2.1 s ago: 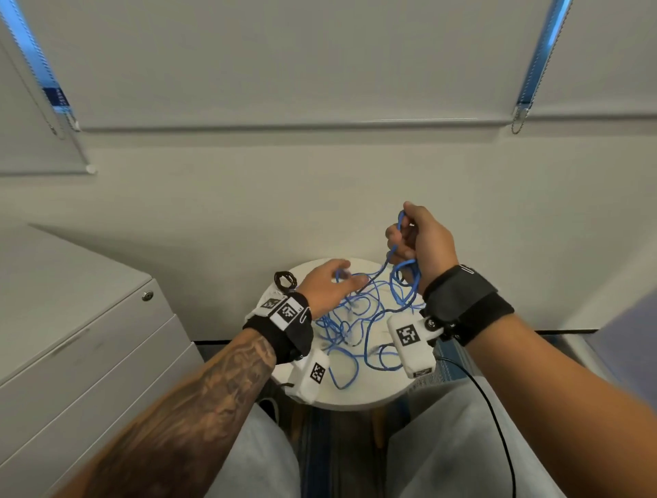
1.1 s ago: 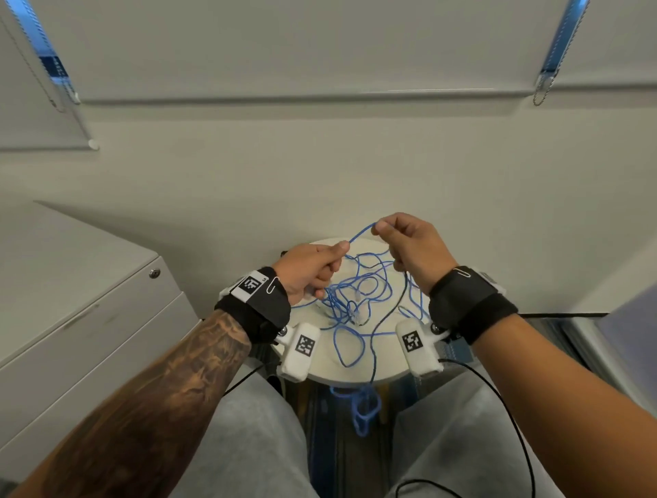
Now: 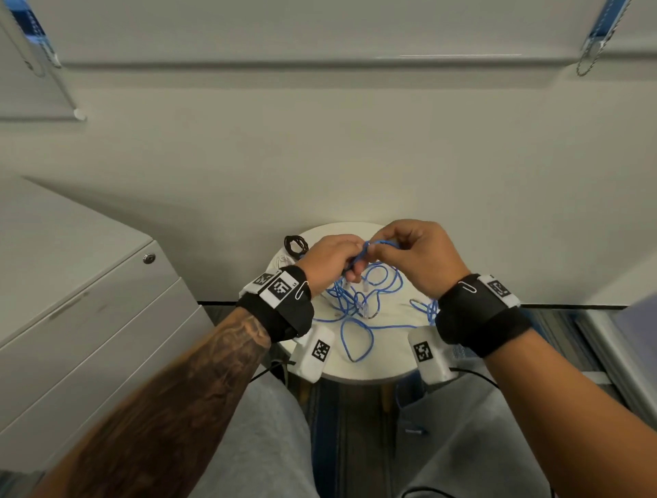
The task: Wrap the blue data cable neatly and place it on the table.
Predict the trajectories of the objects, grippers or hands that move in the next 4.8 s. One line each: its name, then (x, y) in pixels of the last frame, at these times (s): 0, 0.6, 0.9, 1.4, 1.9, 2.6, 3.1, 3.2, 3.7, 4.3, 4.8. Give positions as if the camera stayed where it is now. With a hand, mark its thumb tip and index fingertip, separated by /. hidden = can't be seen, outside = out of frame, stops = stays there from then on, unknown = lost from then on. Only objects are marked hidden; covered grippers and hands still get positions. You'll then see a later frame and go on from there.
blue data cable: (372, 252) (358, 273) (351, 250) (348, 229) (365, 220) (336, 211) (363, 199) (361, 196) (295, 173) (354, 214) (350, 202)
left hand: (357, 250)/(369, 262) (337, 227)/(348, 220) (340, 214)/(351, 208) (342, 200)/(353, 201) (359, 219)/(375, 225) (324, 184)/(337, 185) (357, 176)/(353, 199) (344, 165)/(341, 185) (250, 141)/(252, 151) (346, 177)/(338, 195) (336, 160)/(336, 180)
right hand: (372, 246)/(374, 249) (357, 268)/(348, 273) (351, 258)/(344, 260) (351, 237)/(352, 250) (373, 207)/(365, 210) (355, 235)/(371, 251) (373, 205)/(376, 202) (367, 216)/(364, 210) (399, 221)/(401, 244) (383, 242)/(359, 212) (353, 235)/(347, 231)

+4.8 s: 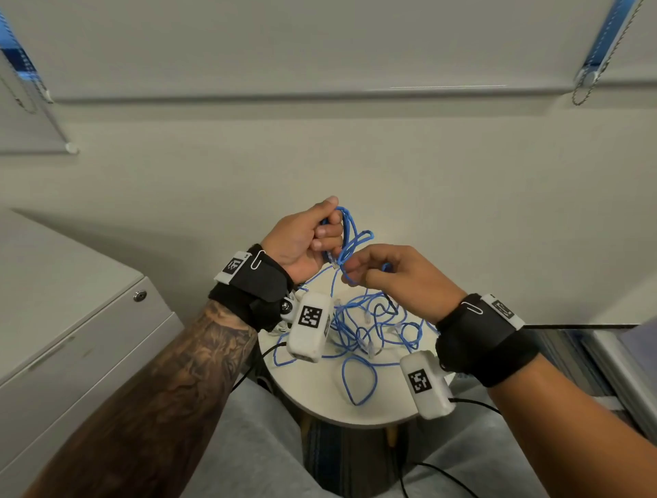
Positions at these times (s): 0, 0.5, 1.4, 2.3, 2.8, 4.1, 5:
blue data cable: (349, 241) (351, 234) (308, 209) (364, 244) (351, 227) (342, 261) (327, 225)
left hand: (334, 198)/(334, 219) (332, 192)/(338, 214) (271, 189)/(265, 206) (351, 244)/(360, 258) (336, 215)/(354, 217) (338, 253)/(334, 271) (311, 207)/(328, 201)
right hand: (353, 275)/(346, 272) (357, 262)/(356, 271) (416, 225)/(422, 243) (381, 221)/(385, 249) (377, 232)/(371, 252) (351, 281)/(358, 290) (349, 245)/(345, 261)

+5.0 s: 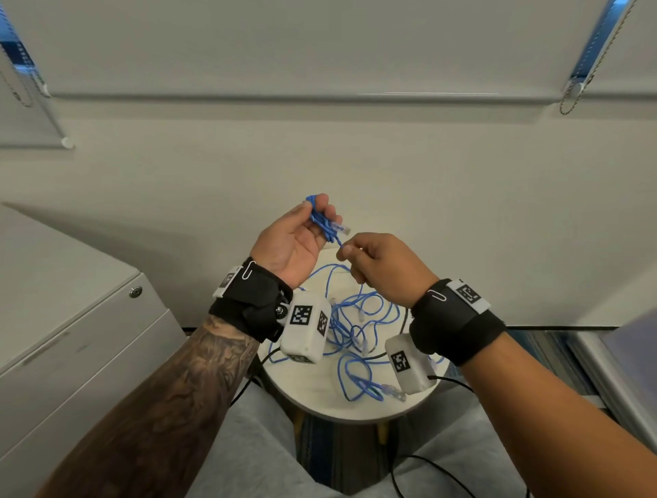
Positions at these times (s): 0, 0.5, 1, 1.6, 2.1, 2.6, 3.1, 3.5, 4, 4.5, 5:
blue data cable: (325, 224) (346, 254) (343, 246) (322, 261) (360, 276) (321, 277) (331, 294) (336, 292) (338, 295) (330, 290) (321, 283)
left hand: (310, 207)/(327, 201) (342, 241)/(351, 259) (327, 228)/(349, 230) (319, 245)/(331, 256) (356, 280)/(357, 301) (310, 255)/(313, 275) (324, 271)/(324, 290) (323, 269)/(327, 286) (330, 273)/(340, 288) (310, 265)/(319, 279) (302, 267)/(310, 255)
right hand: (347, 244)/(342, 260) (354, 255)/(353, 264) (358, 256)/(342, 256) (343, 291)/(354, 303) (367, 264)/(369, 272) (357, 292)/(352, 297) (382, 268)/(372, 269) (350, 288)/(342, 294) (344, 291)/(340, 305) (360, 288)/(355, 295) (367, 286)/(363, 289)

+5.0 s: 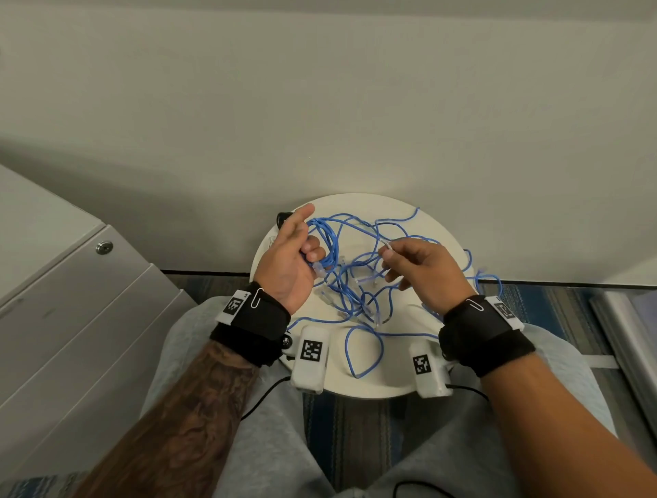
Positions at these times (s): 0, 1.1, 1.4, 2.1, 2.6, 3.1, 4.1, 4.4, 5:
blue data cable: (326, 246) (350, 268) (357, 271) (357, 284) (364, 305) (355, 284) (360, 283) (358, 284) (353, 285)
left hand: (303, 226)/(313, 210) (332, 246)/(347, 239) (342, 252)/(359, 246) (359, 261)/(366, 262) (359, 265)/(376, 282) (346, 259)/(358, 258) (354, 267)/(370, 259) (350, 261)/(362, 257) (358, 267)/(359, 260)
right hand: (385, 252)/(379, 255) (358, 250)/(361, 247) (339, 265)/(352, 244) (374, 240)/(370, 256) (436, 199)/(435, 215) (422, 227)/(430, 224) (336, 296)/(355, 238) (370, 245)/(361, 251) (367, 251)/(357, 256)

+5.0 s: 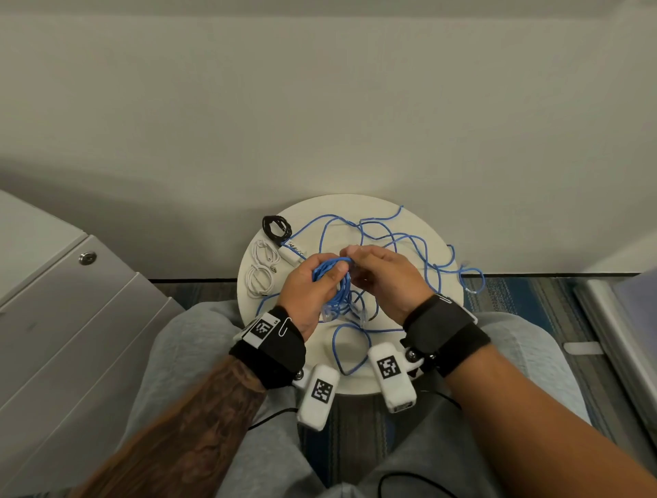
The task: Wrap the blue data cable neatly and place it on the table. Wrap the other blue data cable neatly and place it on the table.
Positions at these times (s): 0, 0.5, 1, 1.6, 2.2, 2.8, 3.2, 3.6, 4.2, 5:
blue data cable: (337, 284) (347, 289) (347, 282) (343, 284) (332, 284) (311, 260) (262, 232) (250, 228) (311, 228) (300, 233)
blue data cable: (370, 305) (370, 305) (370, 305) (370, 305) (370, 305) (370, 305) (335, 286) (322, 274) (347, 256) (348, 279)
left hand: (341, 266)/(342, 259) (349, 268)/(343, 281) (341, 270)/(349, 261) (337, 267)/(345, 254) (324, 269)/(335, 248) (299, 245)/(307, 241) (245, 228)/(244, 221) (236, 223)/(232, 215) (316, 223)/(308, 221) (286, 240)/(292, 261)
right hand: (349, 250)/(340, 256) (378, 221)/(369, 225) (393, 221)/(388, 215) (338, 258)/(333, 277) (337, 284)/(338, 272) (340, 245)/(341, 251) (311, 244)/(330, 255) (318, 243)/(323, 250) (351, 240)/(342, 245) (351, 242)/(348, 241)

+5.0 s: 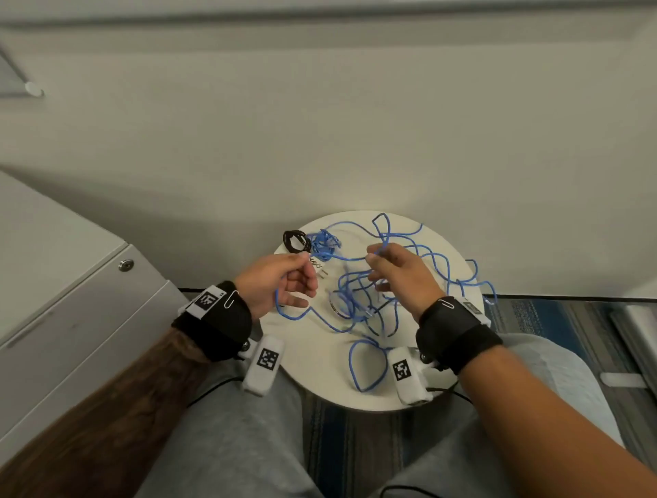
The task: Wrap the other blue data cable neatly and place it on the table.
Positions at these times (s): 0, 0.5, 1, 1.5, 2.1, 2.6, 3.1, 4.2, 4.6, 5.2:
blue data cable: (364, 291) (357, 306) (353, 306) (361, 304) (329, 314) (364, 287) (359, 297) (355, 238) (377, 281) (338, 317)
left hand: (307, 253)/(312, 274) (293, 223)/(308, 234) (334, 310)/(336, 309) (338, 289)/(341, 285) (344, 256)/(339, 224) (370, 279)/(375, 271) (364, 251)/(372, 257) (353, 178)/(359, 160) (338, 205)/(352, 197) (336, 250)/(351, 256)
right hand: (370, 256)/(367, 256) (334, 328)/(339, 327) (364, 218)/(362, 237) (364, 229)/(367, 246) (359, 246)/(368, 265) (413, 154)/(395, 172) (364, 231)/(364, 241) (372, 150)/(377, 191) (387, 175)/(387, 195) (367, 225)/(355, 224)

